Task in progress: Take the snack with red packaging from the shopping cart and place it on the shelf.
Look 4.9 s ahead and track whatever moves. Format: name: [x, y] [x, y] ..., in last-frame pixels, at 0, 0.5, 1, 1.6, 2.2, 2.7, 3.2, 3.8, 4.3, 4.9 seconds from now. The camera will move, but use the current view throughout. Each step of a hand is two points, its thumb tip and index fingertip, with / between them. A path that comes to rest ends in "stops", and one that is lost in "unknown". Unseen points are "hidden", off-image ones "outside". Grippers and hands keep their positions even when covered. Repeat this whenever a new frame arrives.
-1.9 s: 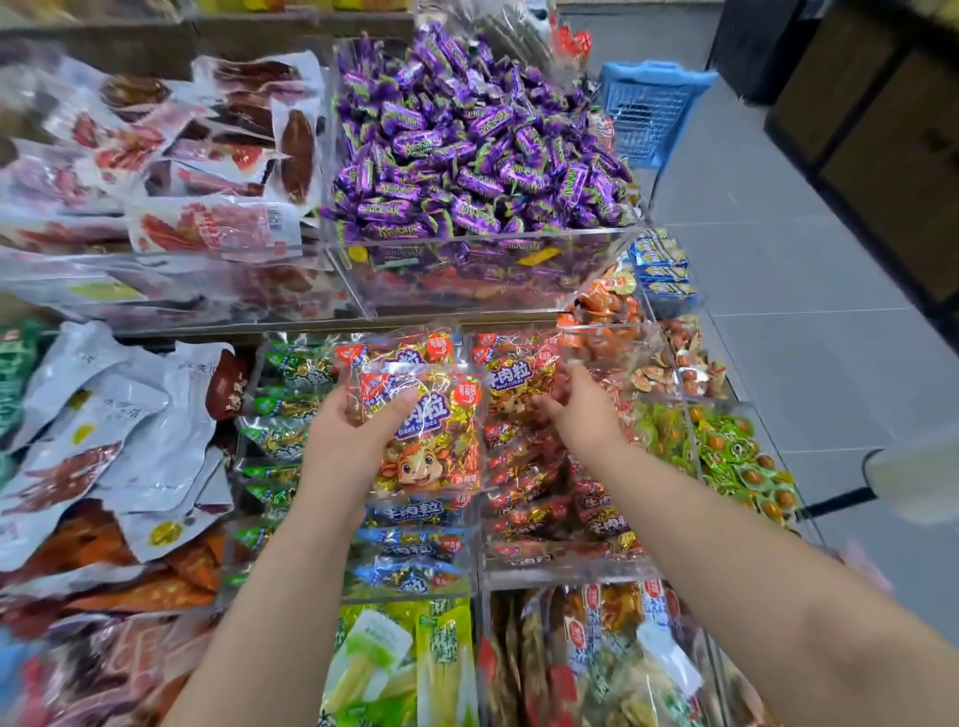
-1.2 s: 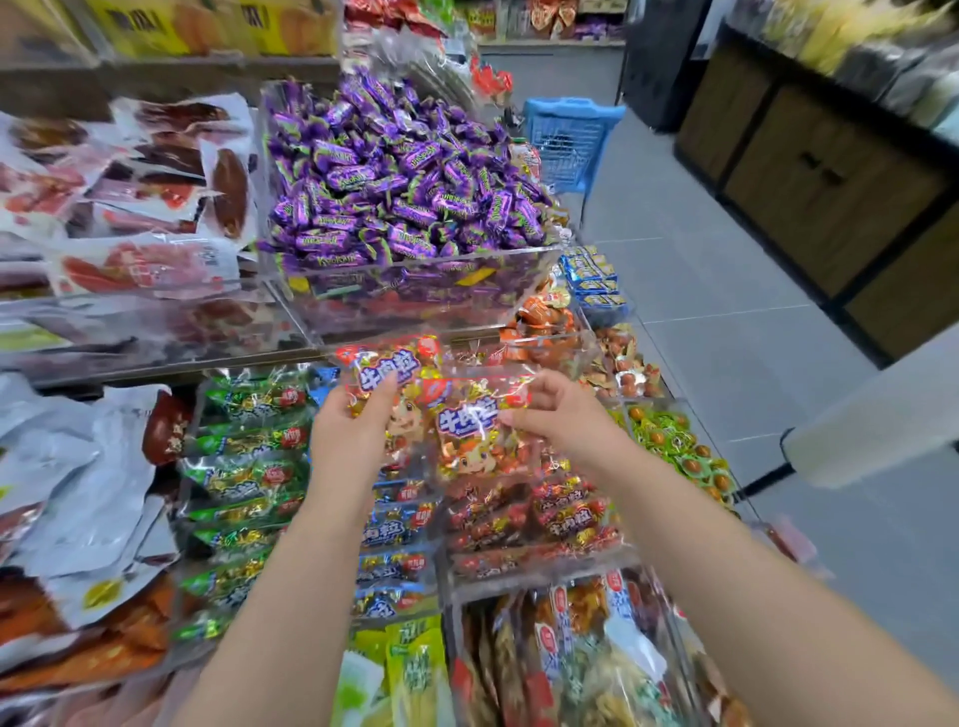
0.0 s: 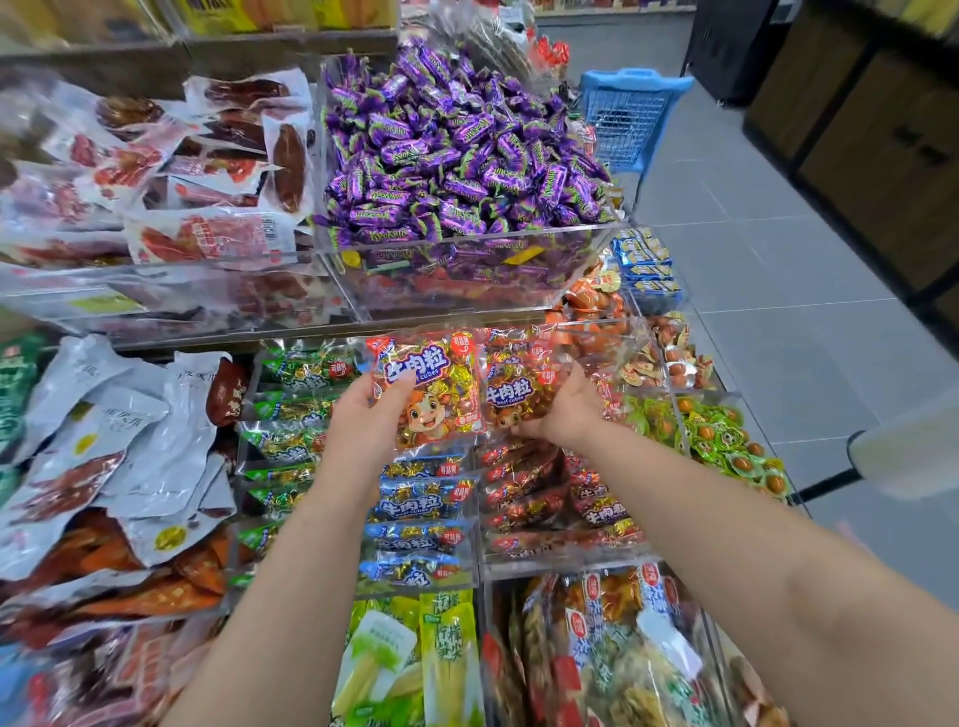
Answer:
red beef snack packet: [429, 387] [519, 400] [514, 399] [509, 390] [515, 398] stops
left hand: [406, 366]/[382, 364] [507, 394]/[502, 383] [508, 445]/[435, 356] [487, 436]/[433, 357] [545, 475]/[553, 460] outside outside outside outside outside
right hand: [508, 424]/[577, 359] [542, 404]/[567, 361] [522, 414]/[547, 375] [485, 419]/[563, 352] [620, 498]/[615, 484] outside outside outside outside outside

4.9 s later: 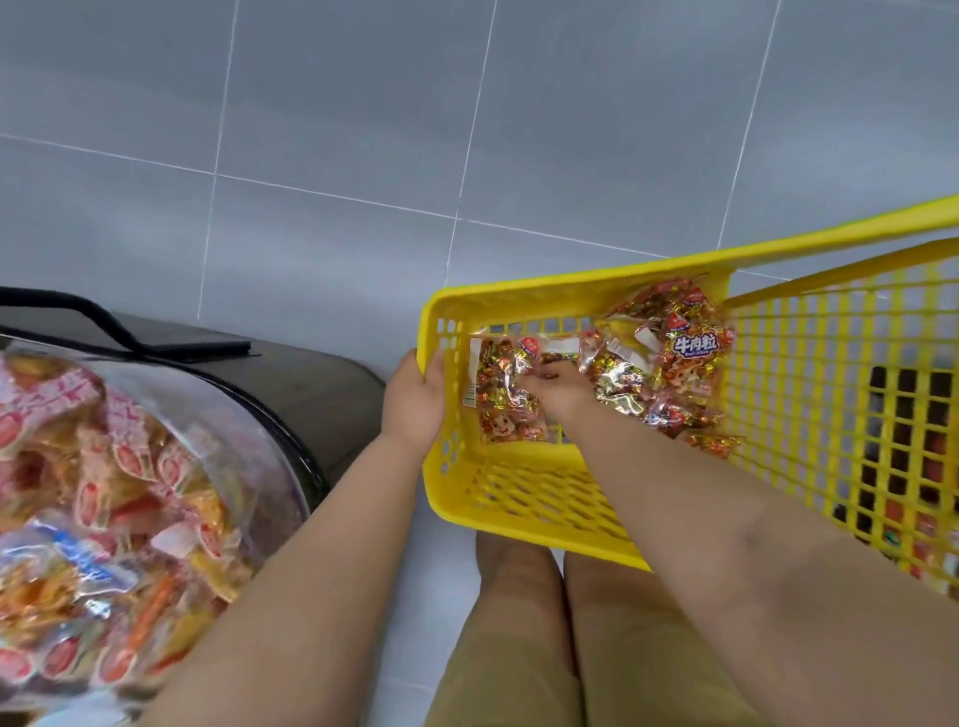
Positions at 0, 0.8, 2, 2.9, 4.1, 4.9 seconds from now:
red beef snack packet: [506, 384] [586, 460] [511, 485] hidden hidden hidden
red beef snack packet: [557, 367] [557, 382] [482, 420] outside outside outside
red beef snack packet: [619, 375] hidden [637, 385] outside outside hidden
left hand: [434, 345]/[441, 359] [569, 377]/[531, 353] [518, 426]/[490, 404] outside outside outside
right hand: [512, 373]/[528, 384] [596, 382]/[604, 390] [694, 364]/[675, 360] outside outside outside

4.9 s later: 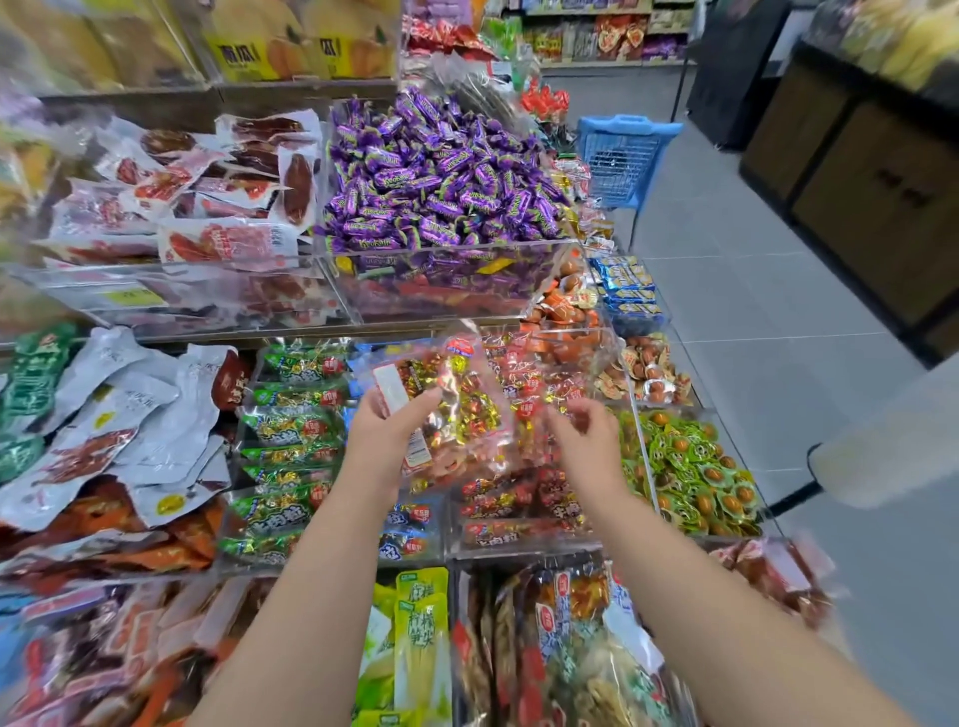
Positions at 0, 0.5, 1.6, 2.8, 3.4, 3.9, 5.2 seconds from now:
red beef snack packet: hidden [423, 450] [379, 425] [505, 452] [501, 476] [499, 466] hidden
red beef snack packet: [445, 405] [538, 411] [494, 452] hidden hidden hidden hidden
left hand: [437, 393]/[416, 385] [423, 395]/[377, 391] [358, 392]/[343, 392] [509, 442]/[485, 417] [489, 488]/[482, 390] [504, 493]/[481, 399] unknown
right hand: [542, 406]/[559, 405] [561, 423]/[569, 410] [507, 455]/[516, 426] [521, 451]/[525, 397] [505, 468]/[532, 436] [585, 479]/[582, 467] outside

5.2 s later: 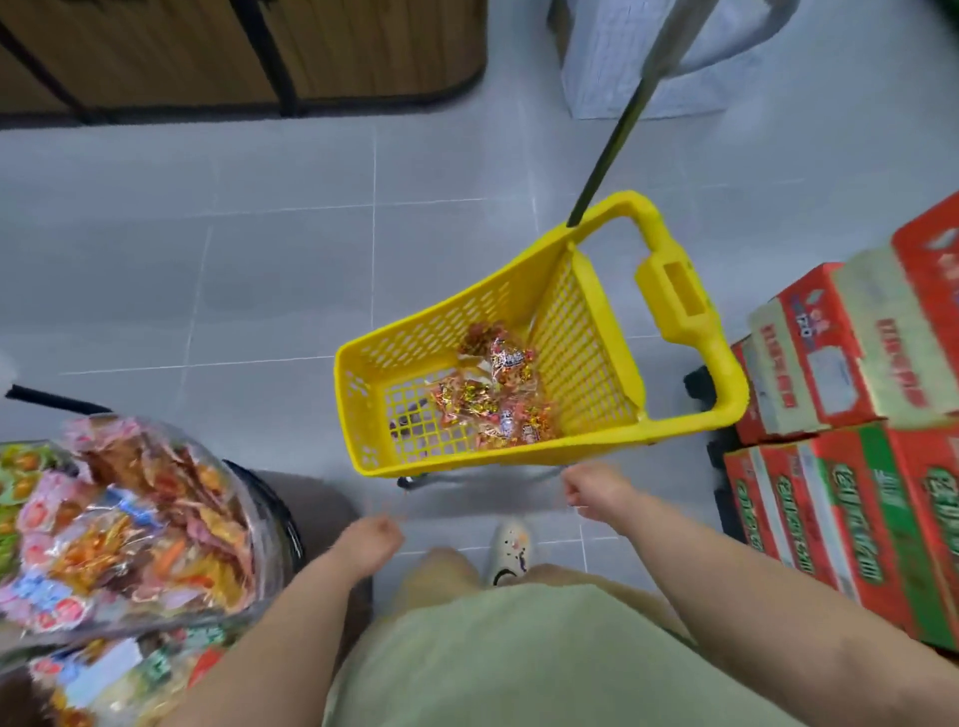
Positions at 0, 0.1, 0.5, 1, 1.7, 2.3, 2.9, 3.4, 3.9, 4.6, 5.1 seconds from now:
red beef snack packet: [511, 366] [511, 366] [511, 366] [511, 366] [459, 381] [419, 412] hidden hidden hidden hidden hidden
red beef snack packet: [485, 345] [485, 345] [485, 345] [485, 345] [485, 345] [493, 364] [436, 374] [416, 398] [405, 409] hidden hidden
red beef snack packet: hidden hidden hidden [475, 328] [475, 328] [475, 328] [475, 328] [477, 339] [481, 371] [419, 394] [412, 402]
right hand: [567, 484]/[564, 485] [565, 448]/[564, 449] [529, 380]/[524, 379] [500, 358]/[525, 362] [458, 359]/[467, 370] [497, 357]/[507, 347] [442, 372]/[456, 374] [493, 323]/[496, 321] [486, 362]/[494, 360] [428, 404]/[434, 387] [469, 409]/[480, 380]

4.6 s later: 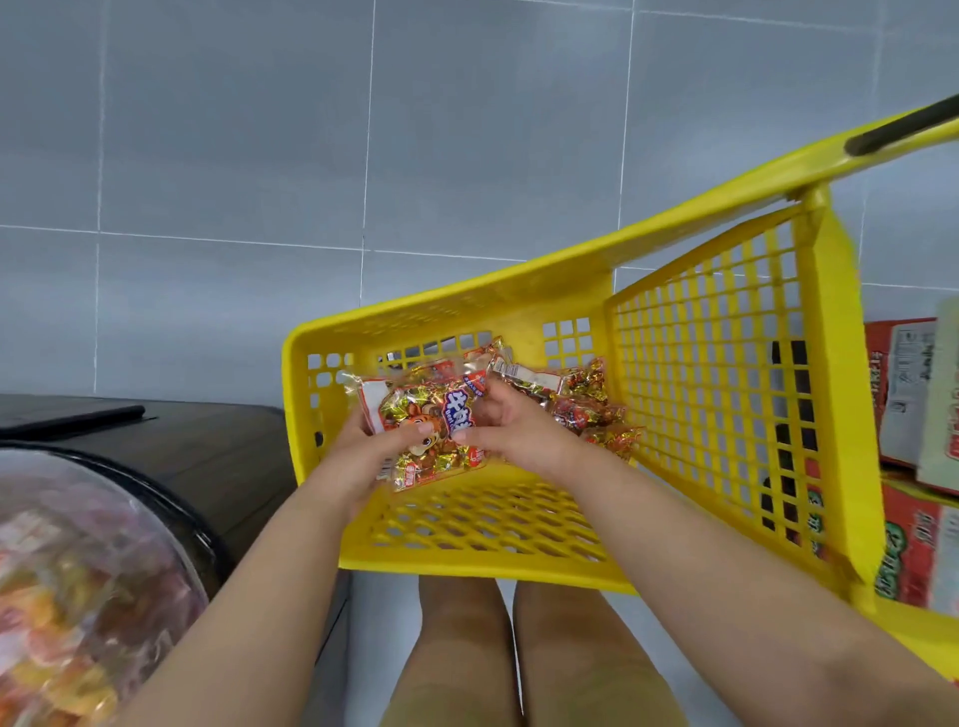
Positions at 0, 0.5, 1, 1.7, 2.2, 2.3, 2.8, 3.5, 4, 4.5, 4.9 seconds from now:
red beef snack packet: [437, 423] [424, 430] [356, 498] hidden hidden hidden hidden hidden hidden hidden hidden
red beef snack packet: [524, 381] [497, 391] [515, 429] hidden hidden hidden outside outside outside stops
left hand: [433, 428]/[409, 392] [414, 429]/[393, 402] [351, 510]/[325, 450] unknown
right hand: [451, 440]/[460, 389] [507, 411]/[526, 358] [515, 423]/[528, 387] unknown

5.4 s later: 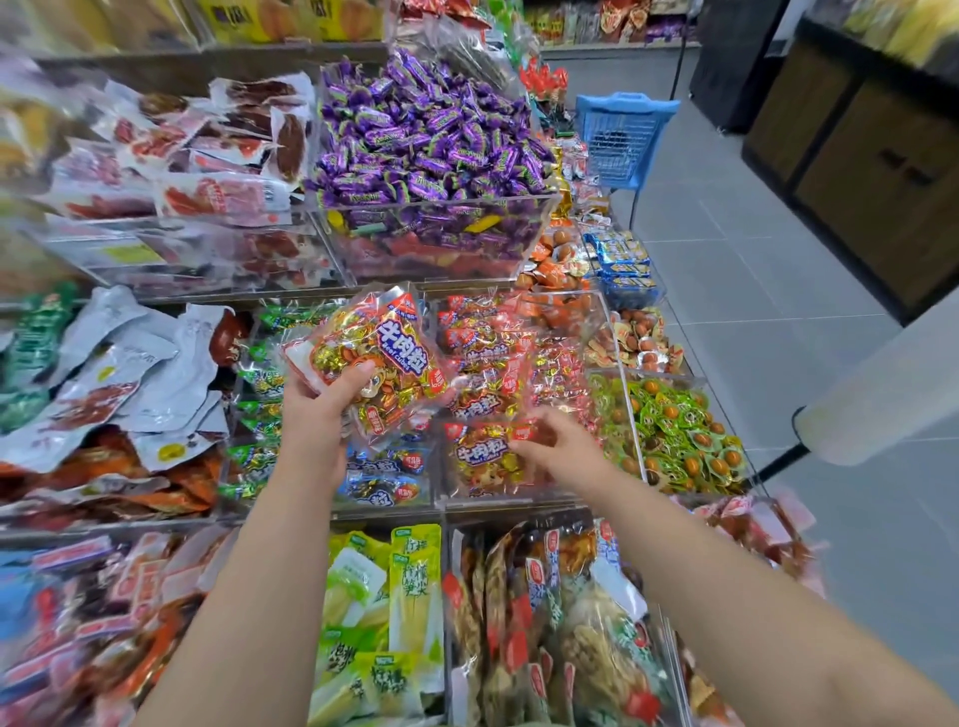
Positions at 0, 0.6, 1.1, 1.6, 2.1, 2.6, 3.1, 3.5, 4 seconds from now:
red beef snack packet: hidden hidden hidden hidden hidden [431, 338] [445, 320] [476, 317] [546, 301]
red beef snack packet: [379, 358] [391, 357] [397, 352] [398, 353] [496, 347] [603, 311] [546, 309] [548, 302] hidden
left hand: [372, 367]/[344, 341] [383, 359]/[356, 340] [392, 356]/[366, 335] [393, 356]/[365, 327] [491, 357]/[480, 347] [435, 335]/[404, 321] [451, 319]/[424, 308] [489, 314]/[457, 306] [428, 281]/[468, 312]
right hand: [506, 444]/[512, 423] [516, 449]/[528, 436] [477, 433]/[514, 401] [488, 430]/[536, 377] [497, 354]/[524, 319] [587, 324]/[609, 294] [564, 315]/[537, 301] [553, 276]/[559, 263] [546, 318]/[535, 307]

